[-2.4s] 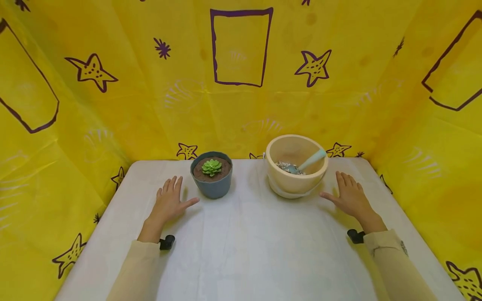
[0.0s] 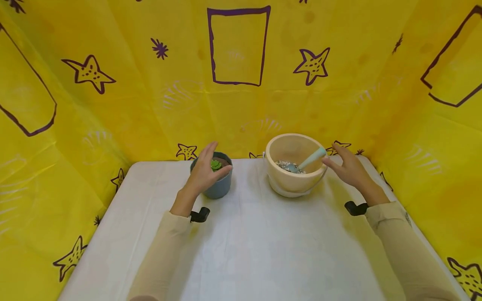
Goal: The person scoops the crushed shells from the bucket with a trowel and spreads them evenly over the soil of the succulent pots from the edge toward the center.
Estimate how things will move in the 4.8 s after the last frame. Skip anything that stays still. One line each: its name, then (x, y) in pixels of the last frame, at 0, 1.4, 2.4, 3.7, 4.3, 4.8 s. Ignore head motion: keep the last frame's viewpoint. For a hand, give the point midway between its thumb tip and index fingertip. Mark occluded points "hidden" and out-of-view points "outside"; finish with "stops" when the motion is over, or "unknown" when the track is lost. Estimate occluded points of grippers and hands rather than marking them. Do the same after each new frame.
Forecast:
light blue trowel: (305, 164) (305, 164) (302, 160) (297, 157) (294, 157) (291, 156)
left hand: (222, 154) (262, 153) (271, 155) unknown
right hand: (327, 151) (319, 149) (313, 148) (300, 144) (295, 145) (289, 143)

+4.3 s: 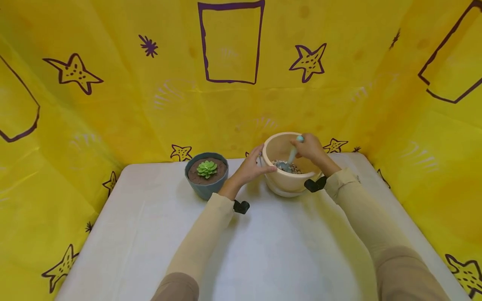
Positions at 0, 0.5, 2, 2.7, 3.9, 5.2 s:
light blue trowel: (291, 156) (287, 156) (293, 157) (296, 155) (296, 151) (307, 149)
scoop of crushed shells: hidden hidden hidden hidden (278, 159) (288, 153)
right hand: (292, 144) (286, 142) (295, 140) (307, 135) (314, 132) (331, 131)

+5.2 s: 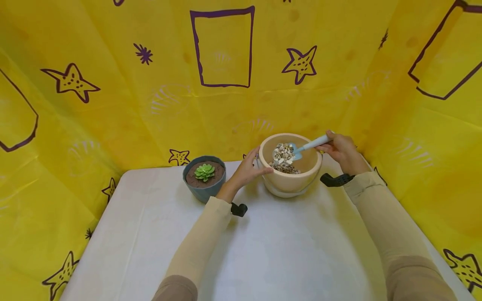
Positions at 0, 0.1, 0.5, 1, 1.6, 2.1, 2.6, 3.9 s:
light blue trowel: (302, 149) (302, 148) (302, 149) (305, 149) (305, 147) (300, 144) (290, 143) (256, 147)
scoop of crushed shells: (283, 154) (284, 154) (284, 154) (286, 154) (286, 153) (281, 151) (271, 150) (239, 154)
left hand: (264, 155) (264, 155) (264, 156) (264, 158) (264, 158) (258, 160) (247, 160) (202, 161)
right hand: (324, 131) (325, 131) (325, 131) (329, 128) (330, 124) (325, 123) (314, 121) (277, 125)

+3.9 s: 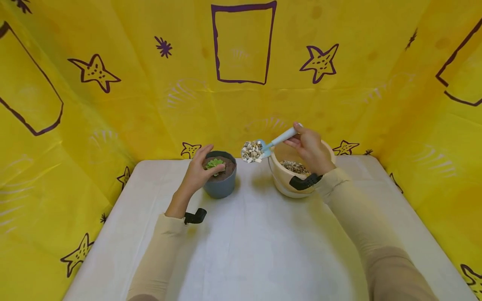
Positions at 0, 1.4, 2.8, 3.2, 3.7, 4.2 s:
light blue trowel: (270, 145) (237, 154) (237, 155) (236, 154) (234, 155) (232, 155)
scoop of crushed shells: (252, 151) (219, 163) (220, 167) stops
left hand: (215, 156) (198, 171) stops
right hand: (293, 123) (257, 132) (252, 131) (250, 129) (247, 130) (244, 130)

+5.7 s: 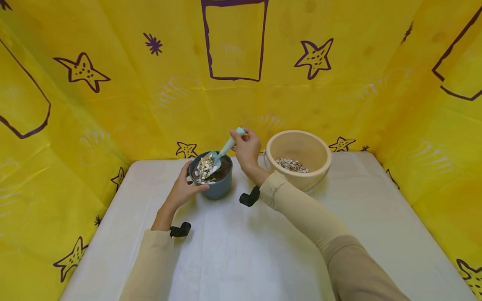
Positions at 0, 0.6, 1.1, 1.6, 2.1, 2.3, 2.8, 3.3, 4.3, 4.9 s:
light blue trowel: (220, 155) (219, 156) (222, 152) (220, 152) (219, 152) (220, 151) (222, 152) (220, 153) (226, 149) (228, 148)
right hand: (231, 129) (231, 129) (234, 128) (231, 128) (229, 127) (231, 127) (233, 127) (231, 128) (237, 123) (240, 123)

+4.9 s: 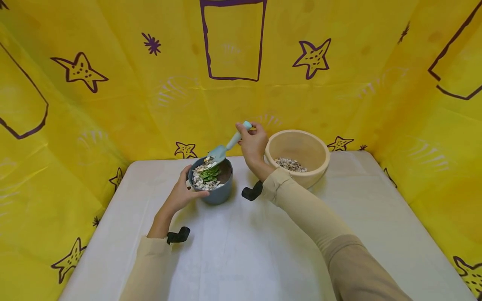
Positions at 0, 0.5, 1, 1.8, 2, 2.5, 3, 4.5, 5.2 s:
light blue trowel: (227, 148) (225, 148) (224, 148) (230, 143) (229, 143) (263, 128) (289, 125) (311, 129) (313, 137)
left hand: (196, 178) (196, 176) (196, 177) (197, 178) (197, 178) (197, 178) (197, 176) (234, 148) (264, 154)
right hand: (238, 123) (235, 122) (233, 123) (238, 119) (241, 116) (278, 96) (306, 94) (334, 100) (335, 109)

